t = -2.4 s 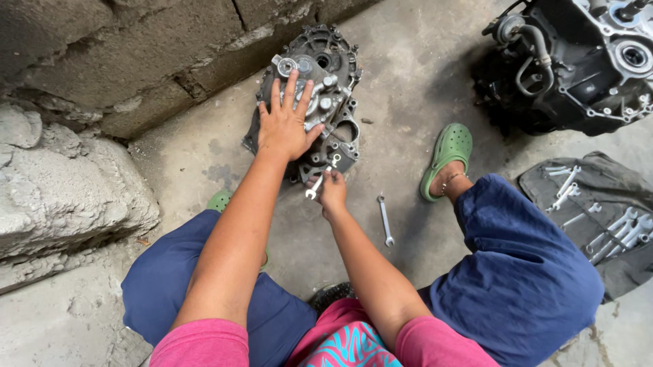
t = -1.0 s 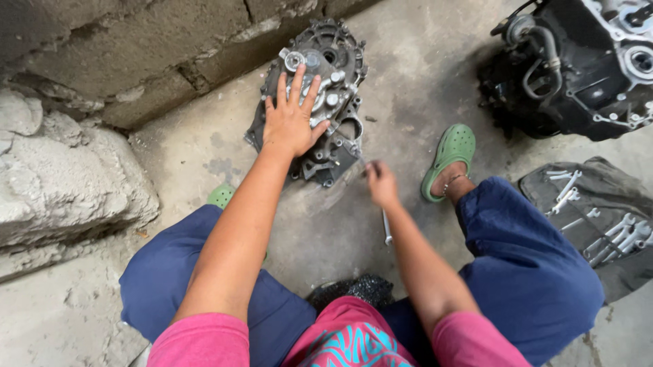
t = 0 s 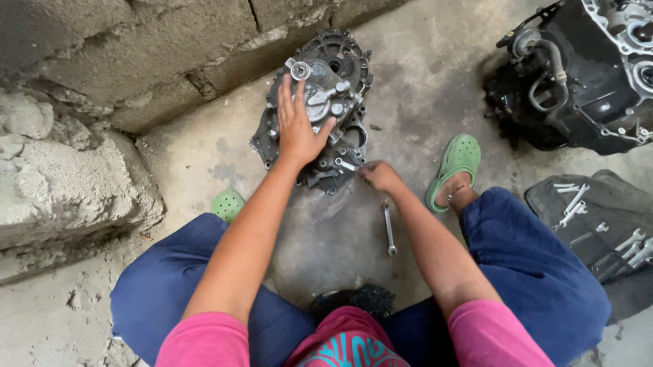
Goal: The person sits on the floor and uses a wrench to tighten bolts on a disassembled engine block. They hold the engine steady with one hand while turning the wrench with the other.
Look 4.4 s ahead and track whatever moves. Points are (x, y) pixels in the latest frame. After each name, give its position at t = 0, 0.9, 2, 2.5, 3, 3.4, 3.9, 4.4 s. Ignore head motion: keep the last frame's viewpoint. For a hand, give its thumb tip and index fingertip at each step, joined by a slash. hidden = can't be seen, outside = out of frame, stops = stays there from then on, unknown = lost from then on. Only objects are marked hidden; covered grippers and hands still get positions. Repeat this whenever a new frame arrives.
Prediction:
silver combination wrench: (356, 169) (343, 181) (334, 182) (360, 142) (321, 183) (312, 177) (342, 149) (335, 194)
left hand: (334, 119)/(298, 75) (343, 117)/(294, 67) (325, 118)/(277, 71) (318, 115)/(270, 67) (318, 112)/(267, 62) (319, 116)/(269, 66) (316, 121)/(267, 72) (314, 120)/(266, 73)
right hand: (353, 168)/(360, 177) (343, 170)/(336, 175) (333, 173)/(326, 172) (364, 144)/(369, 136) (319, 174)/(313, 177) (311, 168)/(305, 170) (346, 152)/(347, 144) (334, 189)/(329, 192)

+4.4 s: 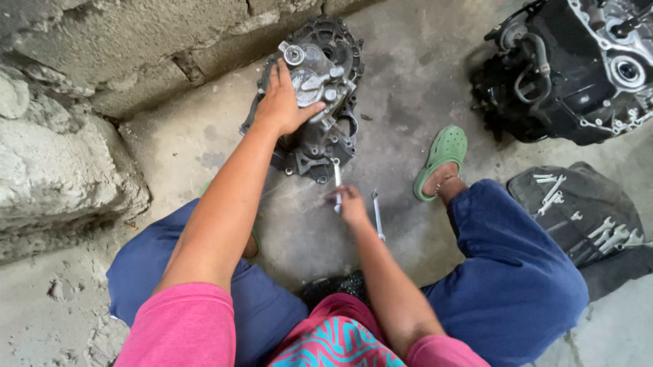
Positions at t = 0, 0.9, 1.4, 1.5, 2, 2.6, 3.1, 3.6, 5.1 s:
silver combination wrench: (338, 185) (315, 171) (319, 171) (321, 172) (343, 136) (320, 183) (315, 176) (314, 168) (316, 176)
right hand: (337, 180)/(331, 182) (310, 163)/(307, 167) (317, 163)/(311, 170) (319, 164)/(312, 173) (346, 137)/(348, 121) (318, 181)/(312, 181) (311, 168)/(309, 168) (309, 163)/(306, 167) (312, 172)/(305, 174)

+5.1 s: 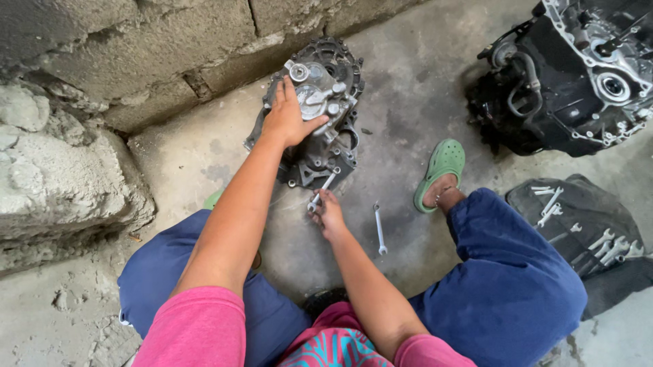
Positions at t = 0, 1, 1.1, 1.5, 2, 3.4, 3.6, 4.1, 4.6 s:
silver combination wrench: (324, 189) (324, 186) (321, 187) (319, 182) (349, 159) (320, 181) (331, 186) (349, 151) (334, 195)
right hand: (320, 185)/(313, 187) (318, 180)/(313, 185) (316, 182)/(310, 188) (314, 177)/(308, 181) (353, 163)/(359, 156) (318, 176)/(314, 177) (326, 182)/(321, 184) (356, 145)/(357, 140) (331, 190)/(325, 190)

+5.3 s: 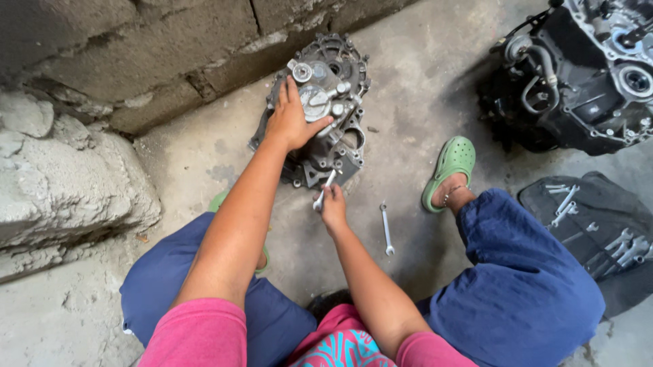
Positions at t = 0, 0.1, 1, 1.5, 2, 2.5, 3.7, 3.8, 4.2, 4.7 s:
silver combination wrench: (328, 187) (327, 185) (327, 184) (347, 178) (376, 153) (329, 184) (337, 185) (332, 189) (342, 184) (332, 189)
right hand: (324, 180)/(319, 180) (322, 179)/(317, 181) (326, 174)/(319, 182) (344, 177)/(345, 174) (373, 152)/(376, 154) (331, 173)/(324, 176) (337, 173)/(335, 179) (332, 176)/(327, 182) (340, 179)/(340, 181) (332, 173)/(325, 181)

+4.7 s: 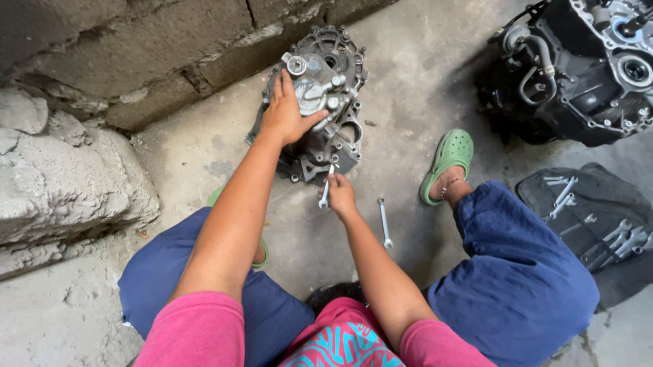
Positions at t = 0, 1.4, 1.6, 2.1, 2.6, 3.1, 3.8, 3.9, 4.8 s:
silver combination wrench: (329, 183) (376, 130) (348, 181) (324, 179) (322, 175) (321, 174) (370, 134) (368, 156) (328, 180)
right hand: (328, 168)/(322, 176) (375, 131)/(381, 131) (345, 177)/(339, 179) (321, 177)/(316, 178) (319, 173)/(312, 176) (317, 169)/(308, 178) (371, 134)/(377, 133) (366, 152)/(370, 151) (325, 170)/(320, 172)

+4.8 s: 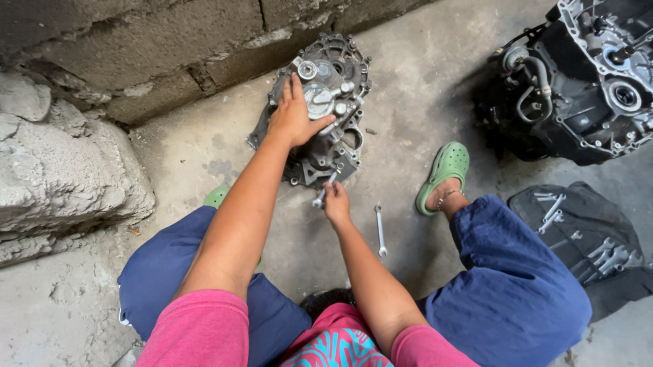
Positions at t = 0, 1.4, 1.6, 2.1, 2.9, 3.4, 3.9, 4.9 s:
silver combination wrench: (328, 187) (324, 182) (349, 176) (350, 187) (332, 186) (331, 187) (330, 185) (351, 158)
right hand: (326, 176)/(320, 178) (323, 175)/(316, 180) (347, 177)/(349, 184) (349, 183)/(342, 190) (331, 178)/(323, 182) (329, 179)/(320, 182) (331, 174)/(323, 182) (357, 153)/(362, 152)

